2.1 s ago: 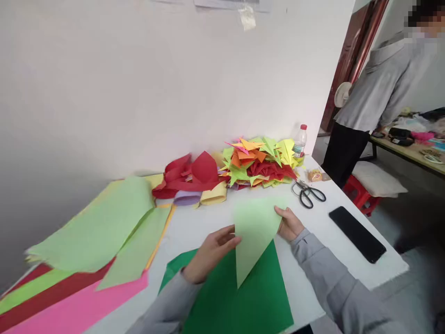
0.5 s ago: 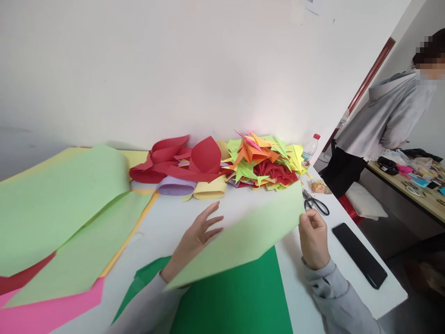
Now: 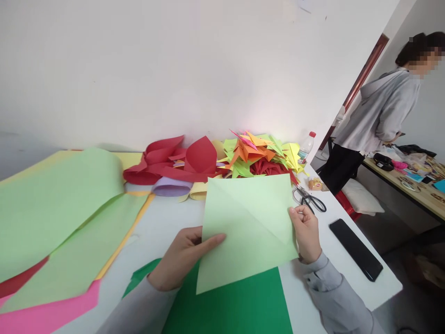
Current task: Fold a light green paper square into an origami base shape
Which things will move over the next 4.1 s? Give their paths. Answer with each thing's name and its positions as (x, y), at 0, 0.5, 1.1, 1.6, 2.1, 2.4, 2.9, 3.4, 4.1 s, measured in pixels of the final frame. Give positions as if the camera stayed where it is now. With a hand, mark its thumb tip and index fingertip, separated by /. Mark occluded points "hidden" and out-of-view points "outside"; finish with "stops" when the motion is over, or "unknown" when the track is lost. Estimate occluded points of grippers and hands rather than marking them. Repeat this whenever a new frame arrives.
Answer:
light green paper square: (249, 225) (246, 224) (245, 218) (245, 217) (253, 250) (254, 251) (244, 227) (241, 255) (235, 240)
left hand: (229, 238)/(228, 242) (223, 229)/(221, 235) (216, 224)/(214, 227) (214, 223)/(212, 225) (207, 235)/(208, 240) (205, 235)/(205, 242) (210, 222)/(207, 219) (201, 250)/(212, 244) (188, 247)/(200, 248)
right hand: (291, 209)/(295, 217) (282, 217)/(291, 210) (286, 212)/(286, 213) (282, 216)/(281, 214) (280, 229)/(284, 225) (281, 227)/(286, 226) (286, 214)/(292, 212) (271, 222)/(270, 216) (265, 232)/(263, 223)

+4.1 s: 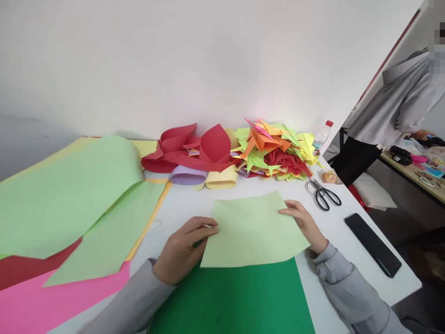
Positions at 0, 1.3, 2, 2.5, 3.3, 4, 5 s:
light green paper square: (253, 229) (249, 221) (252, 243) (256, 234) (248, 225) (257, 239) (265, 245)
right hand: (283, 223)/(279, 214) (283, 219)/(288, 230) (297, 208)/(293, 194) (287, 222)/(279, 215) (280, 222)/(285, 234) (290, 236)/(296, 240) (293, 225)/(294, 223)

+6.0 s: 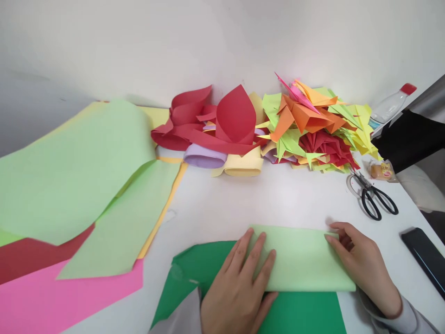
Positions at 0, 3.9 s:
left hand: (272, 285)/(275, 255) (270, 287)/(284, 259)
right hand: (331, 237)/(330, 229) (337, 234)/(333, 241)

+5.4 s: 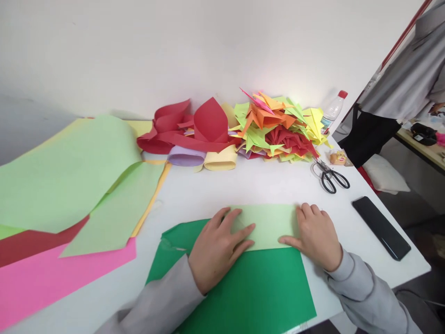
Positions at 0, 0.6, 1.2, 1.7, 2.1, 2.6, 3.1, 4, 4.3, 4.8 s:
light green paper square: (264, 226) (263, 228) (262, 228) (255, 212) (252, 200) (249, 198) (250, 197) (252, 203) (253, 204) (252, 208)
left hand: (248, 238)/(253, 227) (241, 245)/(252, 227) (225, 250)/(242, 233) (218, 230)/(233, 216) (248, 221)/(260, 213) (249, 238)/(265, 219) (249, 236)/(264, 218) (210, 234)/(228, 228) (204, 234)/(223, 228) (231, 233)/(237, 225)
right hand: (279, 239)/(297, 213) (285, 244)/(298, 209) (287, 243)/(298, 209) (276, 225)/(287, 195) (271, 213)/(280, 184) (272, 207)/(275, 185) (259, 250)/(257, 204) (286, 234)/(279, 218) (293, 216)/(296, 227) (273, 226)/(272, 212)

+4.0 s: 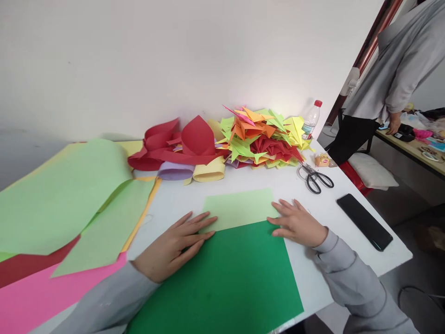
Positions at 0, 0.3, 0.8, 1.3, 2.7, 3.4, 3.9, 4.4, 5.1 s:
light green paper square: (240, 210) (240, 210) (239, 214) (237, 208) (235, 201) (242, 208) (240, 211) (241, 213) (247, 218)
left hand: (200, 243)/(218, 236) (193, 243)/(212, 236) (219, 239)/(225, 232) (237, 229)/(242, 227) (195, 212)/(204, 209) (208, 210)/(212, 222) (209, 213)/(210, 226) (209, 212)/(208, 228) (201, 214)/(202, 211)
right hand: (272, 235)/(267, 221) (279, 218)/(284, 228) (260, 229)/(259, 216) (243, 224)/(244, 222) (273, 200)/(264, 198) (264, 203)/(265, 205) (262, 203)/(267, 206) (262, 204)/(266, 208) (262, 213)/(260, 214)

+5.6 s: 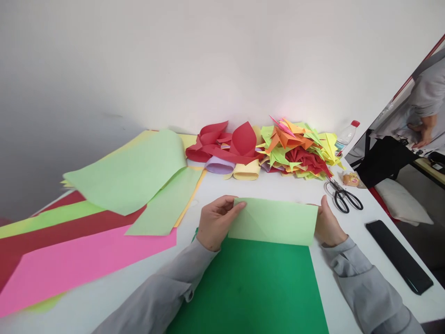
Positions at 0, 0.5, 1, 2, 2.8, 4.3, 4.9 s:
light green paper square: (274, 221) (272, 224) (274, 223) (272, 223) (274, 224) (272, 215) (272, 209)
left hand: (246, 204)/(240, 206) (243, 201)/(242, 207) (245, 205)/(243, 206) (245, 205)/(239, 204) (246, 203)/(242, 207) (253, 208)/(250, 209) (262, 219)/(254, 222)
right hand: (321, 195)/(298, 206) (303, 209)/(301, 214) (303, 208)/(302, 213) (307, 204)/(308, 215) (308, 205)/(308, 215) (308, 204)/(301, 213) (307, 204)/(308, 210)

